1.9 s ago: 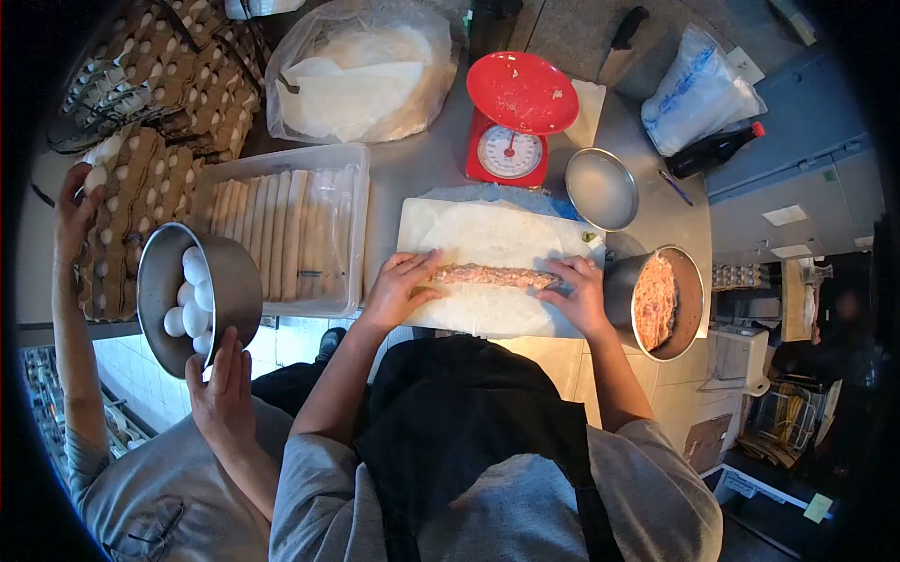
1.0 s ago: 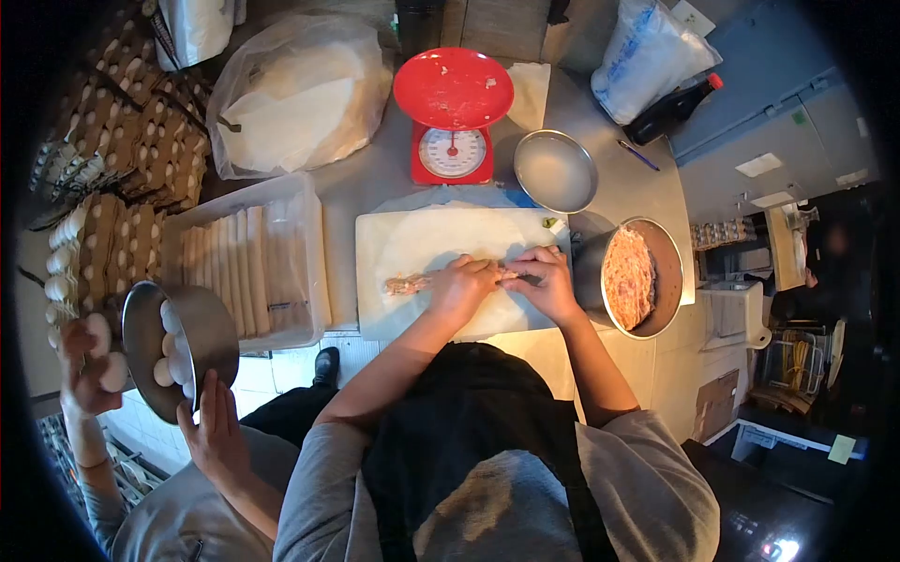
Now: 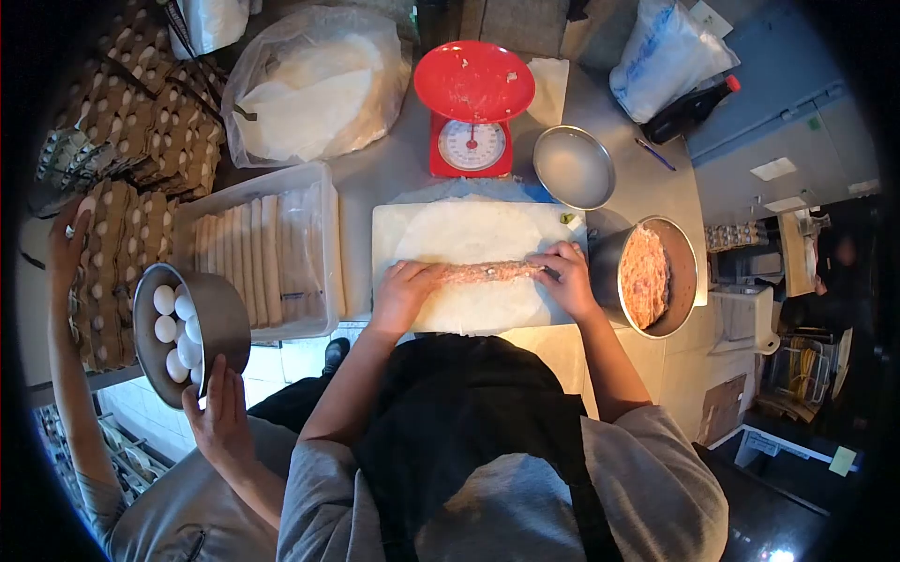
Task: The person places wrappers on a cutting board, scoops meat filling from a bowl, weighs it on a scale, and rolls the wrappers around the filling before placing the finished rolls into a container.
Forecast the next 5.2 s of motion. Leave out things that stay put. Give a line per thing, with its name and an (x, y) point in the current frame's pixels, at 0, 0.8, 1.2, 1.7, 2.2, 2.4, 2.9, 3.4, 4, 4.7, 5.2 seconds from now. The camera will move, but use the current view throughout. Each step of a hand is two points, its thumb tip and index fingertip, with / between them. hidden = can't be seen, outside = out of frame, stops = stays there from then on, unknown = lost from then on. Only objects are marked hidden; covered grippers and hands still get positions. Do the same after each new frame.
thin white spring roll wrapper: (472, 263) (471, 264) (464, 247) (468, 257) (462, 268) (462, 271) (464, 277) (477, 279) stops
left hand: (437, 290)/(440, 265) (408, 290)/(393, 255) (465, 289)/(474, 265) (467, 289)/(471, 273) (444, 298)/(447, 281) (443, 303)/(444, 281) (429, 306)/(424, 285) (481, 241)/(486, 232) (480, 232)/(485, 228) (477, 232)/(485, 227) (476, 243)/(484, 227)
right hand: (534, 281)/(534, 259) (514, 305)/(509, 300) (508, 237)/(509, 226) (494, 284)/(484, 269) (473, 288)/(461, 273) (473, 292)/(461, 278) (450, 301)/(441, 285) (518, 292)/(511, 274) (491, 299)/(486, 281) (454, 304)/(449, 283) (467, 302)/(464, 280)

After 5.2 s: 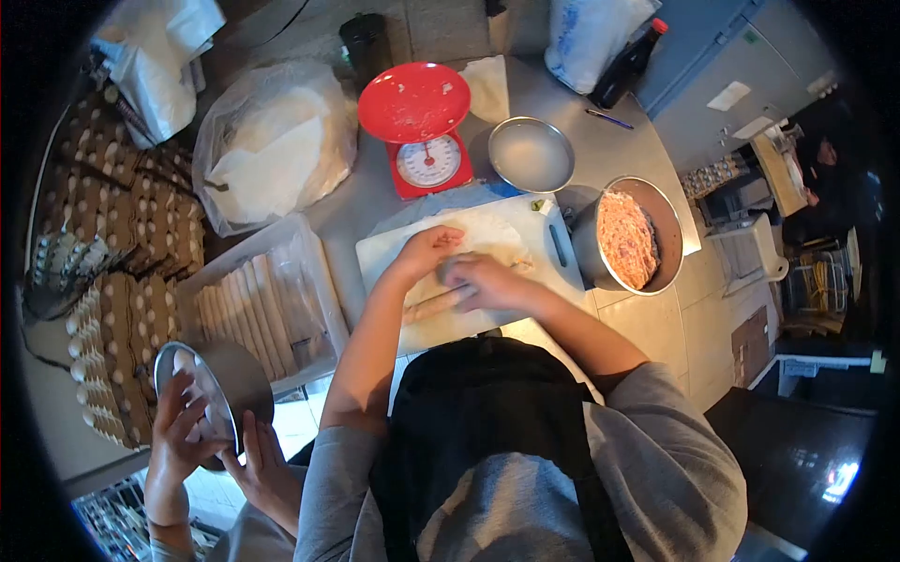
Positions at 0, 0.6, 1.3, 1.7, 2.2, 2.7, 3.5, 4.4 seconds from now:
thin white spring roll wrapper: (464, 289) (474, 287) (463, 294) (465, 282) (461, 274) (453, 242) (465, 272) (442, 277)
left hand: (457, 251)/(461, 235) (463, 284)/(467, 251) (460, 313)/(453, 295) (435, 301)/(428, 282) (455, 304)/(447, 265) (443, 272)/(442, 240) (415, 293)/(412, 281) (431, 297)/(424, 269)
right hand: (463, 309)/(453, 288) (508, 298)/(503, 278) (477, 305)/(473, 285) (506, 275)/(502, 252) (483, 298)/(473, 254) (468, 277)/(459, 238) (517, 263)/(514, 254) (468, 255)/(467, 226)

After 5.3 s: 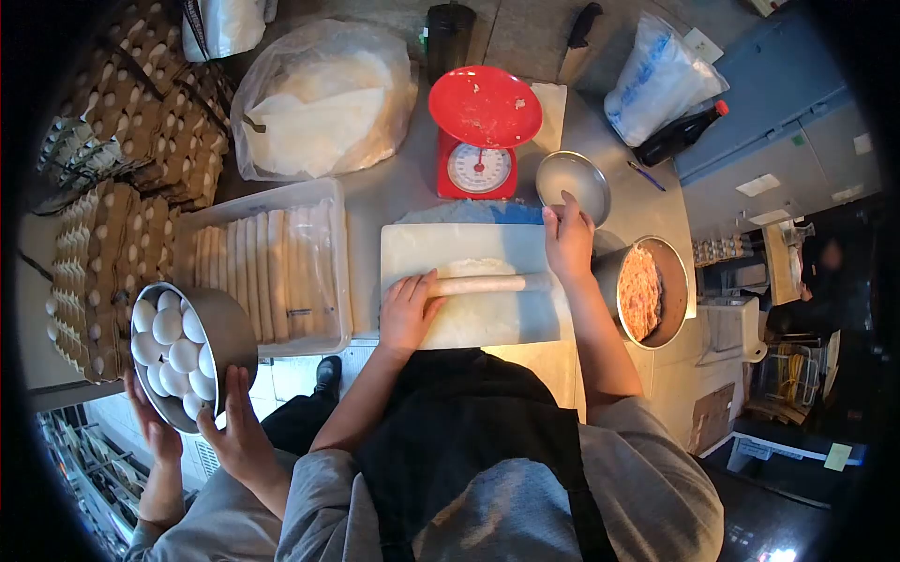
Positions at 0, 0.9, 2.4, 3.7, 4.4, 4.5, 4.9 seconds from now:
thin white spring roll wrapper: (481, 284) (479, 288) (484, 275) (486, 294) (496, 300) (496, 299) (507, 305)
left hand: (442, 301)/(433, 271) (456, 304)/(453, 272) (453, 279)/(459, 256) (522, 301)/(503, 298) (527, 304)/(508, 305) (527, 303)/(509, 304) (542, 319)/(517, 319)
right hand: (545, 211)/(560, 192) (499, 285)/(514, 258) (475, 293)/(476, 268) (556, 375)/(537, 312) (509, 356)/(501, 297) (511, 352)/(503, 294) (556, 366)/(517, 304)

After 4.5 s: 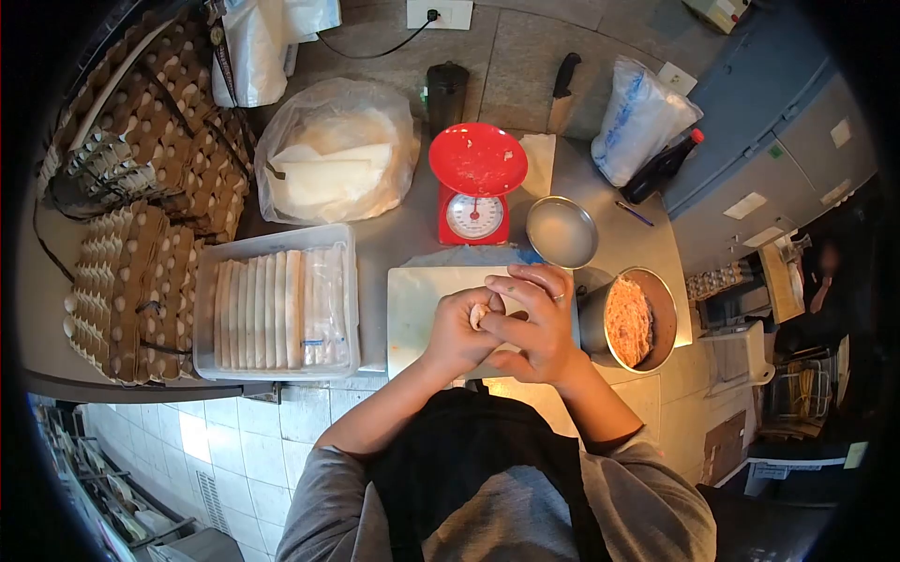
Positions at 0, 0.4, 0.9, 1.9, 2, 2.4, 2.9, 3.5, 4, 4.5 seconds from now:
thin white spring roll wrapper: (481, 319) (488, 321) (496, 329) (504, 343) (502, 341) (493, 333) (488, 328) (444, 271) (498, 293) (490, 305)
left hand: (510, 325)/(494, 325) (523, 336)/(500, 337) (533, 347)/(502, 347) (529, 381)/(512, 366) (531, 372)/(516, 359) (526, 342)/(505, 339) (518, 335)/(499, 333) (437, 213)/(427, 205) (503, 334)/(499, 316) (510, 317)/(501, 308)
right hand: (491, 359)/(485, 312) (525, 363)/(495, 318) (566, 338)/(515, 322) (549, 362)/(498, 345) (538, 360)/(497, 339) (523, 381)/(490, 335) (516, 368)/(487, 323) (461, 321)/(456, 289) (524, 294)/(518, 259) (487, 343)/(488, 304)

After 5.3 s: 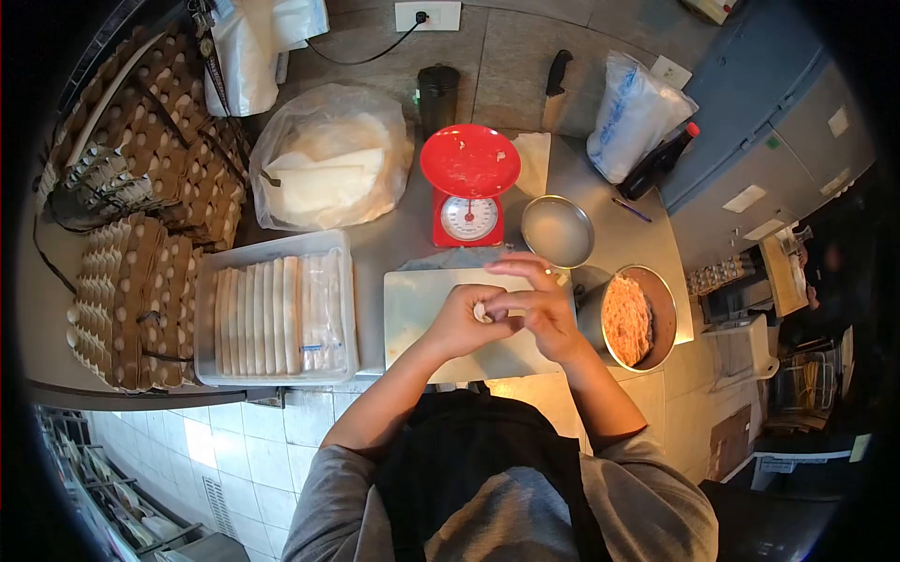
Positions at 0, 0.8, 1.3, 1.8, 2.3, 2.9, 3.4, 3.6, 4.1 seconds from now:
thin white spring roll wrapper: (484, 311) (488, 316) (471, 303) (474, 313) (472, 315) (463, 316) (398, 319) (277, 292) (287, 315)
left hand: (515, 326)/(494, 325) (514, 314)/(501, 310) (481, 271)/(455, 255) (430, 311)/(429, 298) (428, 296)/(423, 291) (435, 297)/(429, 297) (295, 307)/(297, 299) (286, 342)/(294, 334) (275, 312)/(284, 306)
right hand: (517, 322)/(493, 309) (478, 352)/(491, 325) (485, 352)/(483, 311) (511, 343)/(503, 320) (512, 343)/(504, 320) (492, 342)/(492, 322) (410, 329)/(410, 315) (285, 291)/(292, 277) (301, 322)/(313, 310)

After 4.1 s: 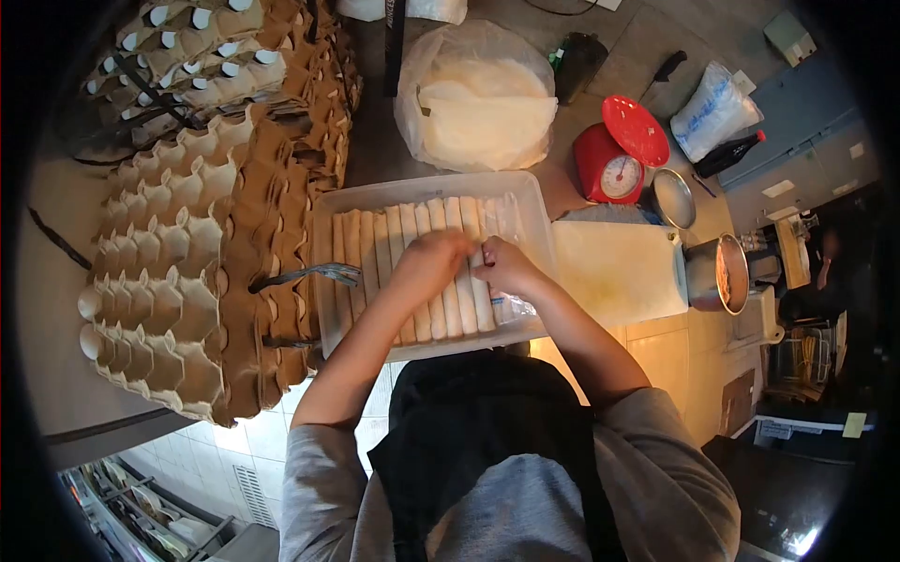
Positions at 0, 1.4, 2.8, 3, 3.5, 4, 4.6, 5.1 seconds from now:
thin white spring roll wrapper: (485, 129) (485, 129) (485, 129) (485, 129) (485, 129) (529, 105) (640, 298) (611, 290)
small green leaf strip: (425, 108) (425, 108) (425, 108) (425, 108) (425, 108) (522, 177) (621, 270) (601, 271)
left hand: (459, 262)/(469, 255) (485, 219)/(487, 214) (472, 219)/(463, 199) (476, 219)/(468, 200) (469, 117)/(461, 88) (513, 74)/(502, 66) (649, 246)/(639, 238) (614, 260)/(604, 247)
right hand: (471, 274)/(480, 259) (500, 283)/(502, 275) (480, 300)/(485, 276) (497, 299)/(502, 271) (609, 289)/(606, 263) (666, 284)/(661, 264) (686, 268)/(682, 243) (638, 261)/(635, 250)

